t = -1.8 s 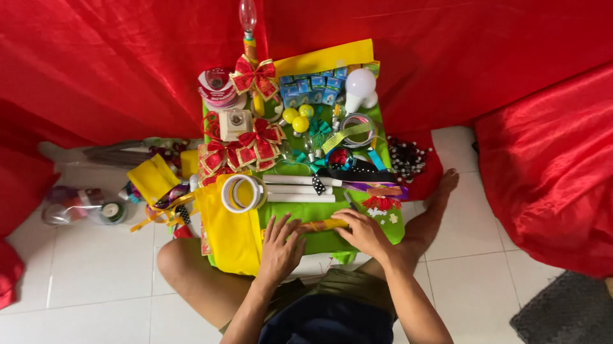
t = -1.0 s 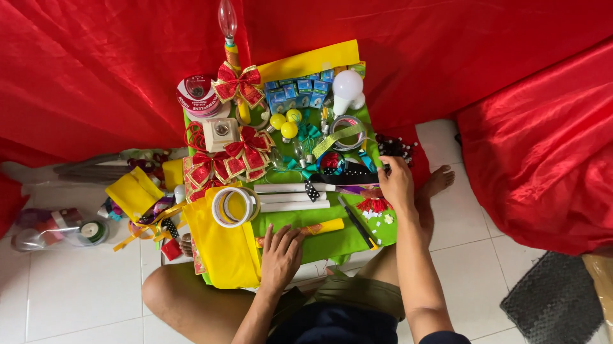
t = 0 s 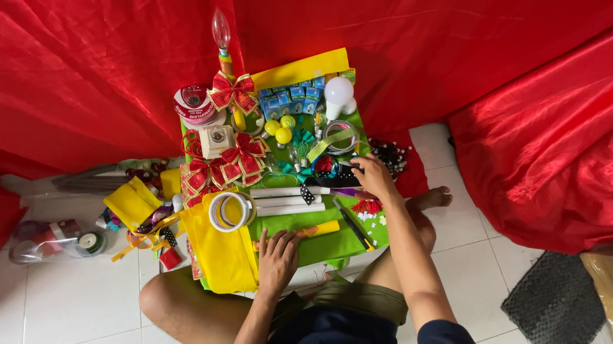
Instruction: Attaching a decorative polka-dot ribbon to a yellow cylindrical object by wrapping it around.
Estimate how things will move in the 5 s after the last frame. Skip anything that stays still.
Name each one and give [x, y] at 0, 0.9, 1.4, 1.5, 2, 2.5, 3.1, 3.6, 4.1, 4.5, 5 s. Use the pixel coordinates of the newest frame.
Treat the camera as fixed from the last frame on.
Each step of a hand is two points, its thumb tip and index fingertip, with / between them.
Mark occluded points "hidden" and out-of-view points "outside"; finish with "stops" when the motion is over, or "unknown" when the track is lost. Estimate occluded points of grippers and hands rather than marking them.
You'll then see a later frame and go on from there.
short black polka-dot ribbon: hidden [350, 168] [353, 164] [356, 160] [358, 154] [329, 190] [293, 233] [293, 236] [283, 236] [271, 241] [323, 259]
small teal ribbon piece: hidden hidden [346, 168] [350, 165] [355, 166] [331, 202] [310, 249] [317, 247] [327, 239] [354, 171] hidden
left hand: [296, 243]/[299, 236] [294, 242]/[299, 237] [294, 243]/[299, 237] [295, 243]/[299, 236] [295, 243]/[300, 237] [305, 244]/[305, 236] [297, 238]/[296, 237] [297, 241]/[295, 241] [284, 242]/[283, 242] [276, 247]/[274, 248] [330, 266]/[327, 267]
right hand: [354, 170]/[353, 161] [350, 171]/[346, 163] [353, 162]/[352, 157] [355, 160]/[355, 157] [358, 157]/[358, 149] [332, 191]/[330, 180] [327, 225]/[328, 214] [322, 241]/[324, 237] [328, 242]/[335, 231] [350, 181]/[362, 167] [329, 261]/[326, 255]

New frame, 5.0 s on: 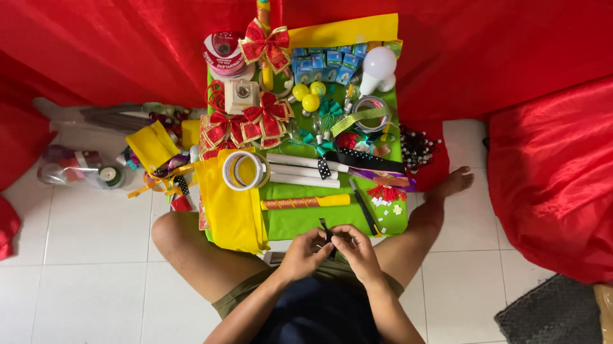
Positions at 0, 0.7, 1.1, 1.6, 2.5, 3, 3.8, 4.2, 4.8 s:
yellow tube wrapped in orange ribbon: [306, 203] [308, 204] [309, 202] [309, 219] [295, 234] [307, 238] stops
short black polka-dot ribbon: [328, 236] [356, 240] [360, 240] [366, 254] [340, 244] [329, 229] [319, 227] [319, 226] [330, 223]
left hand: [333, 244]/[330, 245] [312, 214]/[312, 201] [313, 211]/[317, 194] [311, 221]/[317, 213] [302, 234]/[299, 214] [315, 240]/[307, 216] [315, 243]/[308, 220] stops
right hand: [333, 239]/[331, 233] [361, 237]/[367, 228] [364, 243]/[366, 235] [364, 251]/[369, 257] [339, 254]/[339, 250] [326, 233]/[327, 225] [317, 229]/[317, 224] [318, 228]/[317, 223] [329, 224]/[330, 221]

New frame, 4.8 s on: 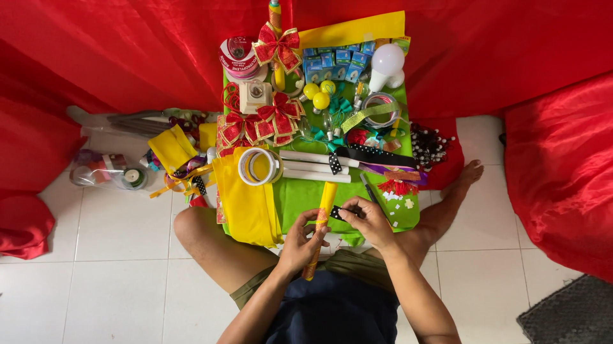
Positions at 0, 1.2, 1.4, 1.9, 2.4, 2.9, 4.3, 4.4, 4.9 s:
yellow tube wrapped in orange ribbon: [320, 230] [321, 231] [320, 231] [323, 234] [322, 235] [301, 223] [317, 228] stops
short black polka-dot ribbon: [342, 213] [339, 217] [339, 217] [349, 215] [352, 215] [409, 210] [371, 216] [368, 215] [359, 220]
left hand: [326, 229]/[322, 211] [330, 233]/[321, 212] [328, 233]/[319, 209] [330, 233]/[322, 210] [328, 234]/[322, 208] [302, 218]/[296, 197] [327, 231]/[312, 204] stops
right hand: [341, 213]/[342, 211] [332, 216]/[336, 214] [335, 217]/[339, 214] [346, 214]/[349, 215] [352, 212]/[354, 212] [412, 202]/[414, 201] [374, 203]/[371, 206] [370, 205]/[368, 205] [358, 213]/[358, 212]

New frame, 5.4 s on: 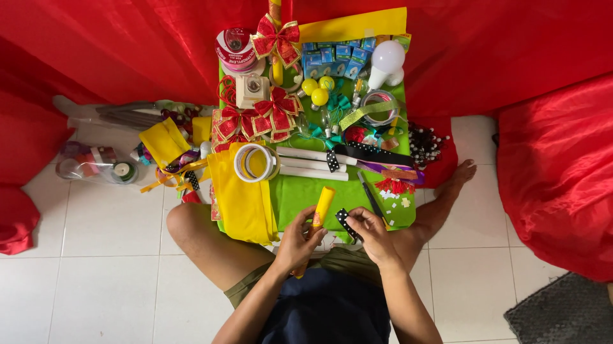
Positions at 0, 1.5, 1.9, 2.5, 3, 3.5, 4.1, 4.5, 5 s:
short black polka-dot ribbon: [348, 224] [328, 224] [328, 225] [328, 225] [329, 225] [332, 225] [326, 231] [326, 230] [328, 225]
left hand: [322, 232]/[314, 209] [313, 221]/[319, 209] [314, 221]/[319, 209] [319, 220]/[320, 208] [321, 223]/[319, 209] [321, 222]/[322, 210] [323, 225]/[325, 211] [322, 225]/[324, 212] [323, 235]/[323, 210]
right hand: [348, 216]/[347, 216] [329, 222]/[330, 222] [328, 222]/[330, 222] [328, 223]/[330, 221] [327, 224]/[329, 222] [326, 225]/[328, 218] [327, 226]/[326, 214] [329, 221]/[327, 216] [355, 215]/[343, 208]

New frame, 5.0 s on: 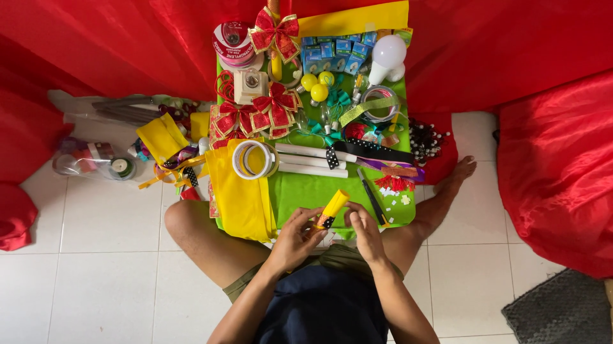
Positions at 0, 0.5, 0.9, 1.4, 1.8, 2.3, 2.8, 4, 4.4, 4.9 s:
yellow tube wrapped in orange ribbon: [314, 229] [318, 245] [317, 246] [312, 245] [311, 244] [310, 243] [308, 238] [300, 240] [298, 241] [294, 247]
short black polka-dot ribbon: [328, 223] [333, 230] [336, 233] [330, 233] [327, 231] [327, 235] [328, 225] [319, 233] [311, 233] [308, 238]
left hand: [323, 233]/[323, 208] [327, 252]/[331, 237] [327, 255]/[328, 243] [322, 250]/[324, 240] [321, 249]/[323, 239] [318, 251]/[319, 235] [318, 246]/[321, 233] [307, 243]/[309, 225] [304, 243]/[305, 226] [303, 253]/[304, 233]
right hand: [355, 212]/[343, 205] [336, 219]/[327, 223] [338, 221]/[327, 219] [332, 228]/[323, 202] [330, 224]/[320, 193] [331, 229]/[321, 200] [345, 211]/[334, 194] [322, 237]/[323, 238] [318, 237]/[318, 238] [320, 233]/[316, 231]

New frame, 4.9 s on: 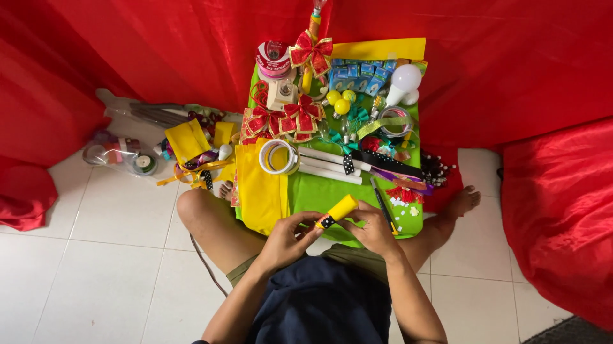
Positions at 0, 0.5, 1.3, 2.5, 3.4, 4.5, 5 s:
yellow tube wrapped in orange ribbon: [314, 228] [328, 234] [323, 240] [319, 242] [321, 228] [322, 227] [328, 220]
short black polka-dot ribbon: [328, 222] [339, 227] [338, 232] [333, 238] [338, 228] [339, 228] [348, 224]
left hand: [324, 232]/[325, 215] [333, 241]/[340, 229] [329, 248]/[320, 232] [324, 245]/[313, 231] [328, 232]/[338, 230] [334, 231]/[335, 225] [331, 265]/[334, 259]
right hand: [338, 220]/[335, 217] [350, 225]/[342, 221] [355, 230]/[338, 228] [344, 253]/[334, 224] [344, 242]/[343, 210] [343, 236]/[342, 219] [353, 228]/[351, 217]

